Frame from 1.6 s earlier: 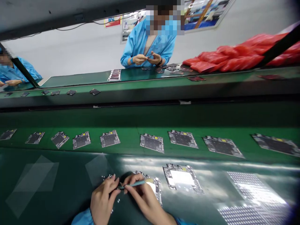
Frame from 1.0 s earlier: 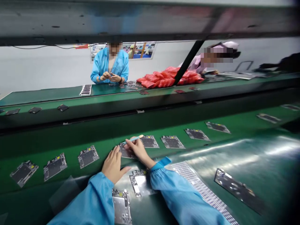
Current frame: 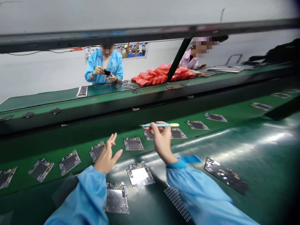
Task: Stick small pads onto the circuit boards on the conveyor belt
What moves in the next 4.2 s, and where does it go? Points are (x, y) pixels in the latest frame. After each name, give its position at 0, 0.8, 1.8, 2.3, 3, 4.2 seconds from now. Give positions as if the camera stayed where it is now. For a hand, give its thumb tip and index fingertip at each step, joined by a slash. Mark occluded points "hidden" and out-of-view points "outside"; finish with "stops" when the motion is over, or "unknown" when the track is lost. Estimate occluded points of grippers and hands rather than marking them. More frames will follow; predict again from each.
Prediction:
light blue tweezers: (159, 125) (102, 203) (124, 137) (129, 135) (114, 188) (131, 141)
left hand: (119, 150)/(117, 148) (88, 216)/(84, 211) (117, 160)/(114, 152) (124, 158)/(121, 151) (85, 220)/(85, 209) (106, 191)/(103, 178)
right hand: (151, 121)/(157, 123) (96, 208)/(95, 211) (117, 136)/(118, 137) (124, 133)/(124, 134) (107, 194)/(110, 192) (121, 146)/(128, 142)

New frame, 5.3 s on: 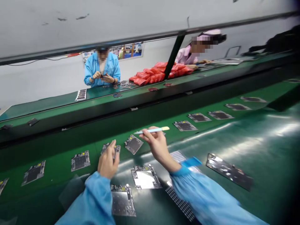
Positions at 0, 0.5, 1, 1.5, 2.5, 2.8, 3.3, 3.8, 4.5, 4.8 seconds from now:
light blue tweezers: (151, 131) (108, 198) (108, 211) (113, 197) (143, 131) (157, 127) (128, 187) (109, 206) (136, 151) (140, 132)
left hand: (117, 155)/(118, 156) outside/(96, 211) outside/(96, 214) outside/(96, 215) (142, 155)/(135, 143) (147, 148)/(139, 136) (84, 213)/(84, 202) (97, 220)/(97, 206) (100, 214)/(98, 197) (134, 164)/(129, 154)
right hand: (142, 130)/(148, 130) (101, 205)/(103, 205) (102, 217)/(100, 216) (106, 201)/(109, 202) (136, 129)/(136, 129) (147, 122)/(148, 124) (122, 192)/(123, 191) (104, 209)/(104, 212) (130, 151)/(134, 151) (134, 130)/(140, 131)

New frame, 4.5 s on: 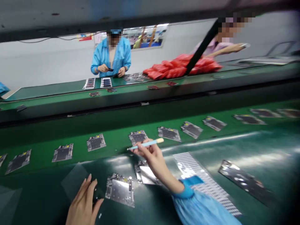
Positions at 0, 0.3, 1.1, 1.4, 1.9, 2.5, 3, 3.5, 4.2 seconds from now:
light blue tweezers: (146, 144) (151, 126) (177, 124) (191, 139) (113, 192) (113, 196) (147, 127) (144, 126) (180, 175)
left hand: (101, 195)/(100, 180) (139, 157)/(136, 147) (153, 143)/(148, 135) (111, 155)/(106, 156) (100, 208)/(99, 190) (99, 209)/(99, 189) (118, 166)/(116, 156) (135, 146)/(134, 139) (95, 176)/(95, 171)
right hand: (139, 144)/(143, 144) (145, 123)/(151, 125) (166, 117)/(171, 123) (183, 137)/(185, 137) (104, 196)/(105, 196) (104, 200)/(106, 202) (138, 126)/(145, 126) (135, 126)/(140, 126) (163, 177)/(167, 175)

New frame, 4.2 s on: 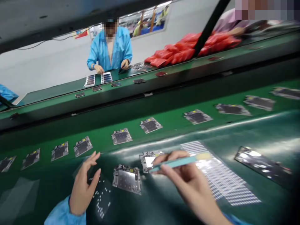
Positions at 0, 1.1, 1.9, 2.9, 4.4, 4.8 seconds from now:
light blue tweezers: (179, 162) (122, 188) (149, 121) (197, 131) (122, 187) (148, 122)
left hand: (99, 170)/(98, 165) (104, 196)/(108, 189) (140, 146)/(137, 139) (109, 140)/(104, 140) (108, 195)/(109, 182) (125, 164)/(122, 154)
right hand: (162, 165)/(167, 163) (115, 192)/(115, 192) (141, 120)/(147, 120) (183, 129)/(187, 129) (115, 189)/(116, 193) (140, 122)/(147, 121)

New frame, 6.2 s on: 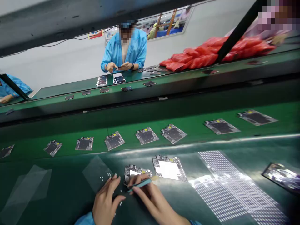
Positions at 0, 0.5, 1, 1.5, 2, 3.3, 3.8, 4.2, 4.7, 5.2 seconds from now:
light blue tweezers: (142, 184) (137, 186) (174, 141) (171, 123) (204, 119) hidden hidden hidden (139, 172) (127, 176)
circuit board with silver shield: (114, 141) (114, 141) (114, 141) (114, 141) (114, 141) hidden hidden hidden (158, 210) (153, 210)
circuit board with silver shield: (84, 144) (84, 144) (84, 144) (84, 144) (84, 144) (79, 156) (64, 185) (61, 183) stops
circuit board with silver shield: (53, 148) (53, 148) (53, 148) (53, 148) (53, 148) (53, 148) (53, 148) (94, 147) (65, 157) (48, 219)
left hand: (122, 195)/(122, 180) (120, 194)/(122, 184) (129, 189)/(125, 173) (160, 145)/(159, 139) (172, 143)/(168, 133) (84, 155)/(83, 149) (61, 176)/(62, 166) (102, 138)/(98, 132) (79, 151)/(74, 146) (65, 203)/(59, 193)
right hand: (135, 185)/(133, 186) (131, 188)/(129, 190) (163, 140)/(169, 140) (164, 122)/(162, 122) (186, 112)/(184, 113) unknown

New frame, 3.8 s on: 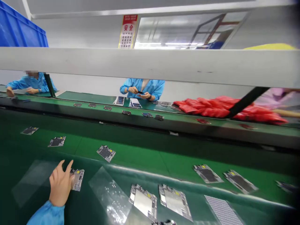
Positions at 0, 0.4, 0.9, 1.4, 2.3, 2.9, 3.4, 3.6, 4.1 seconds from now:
light blue tweezers: hidden hidden (144, 196) (141, 189) (133, 212) (156, 175) (150, 178) (148, 178) (166, 180)
circuit board with silver shield: hidden hidden outside (163, 224) stops
circuit board with silver shield: (106, 153) (112, 155) (95, 155) (65, 205) (64, 200) stops
left hand: (72, 171)/(74, 162) (113, 149)/(110, 143) (97, 153)/(92, 148) (73, 196)/(67, 186) (113, 210)/(115, 208) (129, 221)/(125, 192) (137, 211)/(136, 186) (138, 213)/(136, 186) (141, 219)/(138, 189)

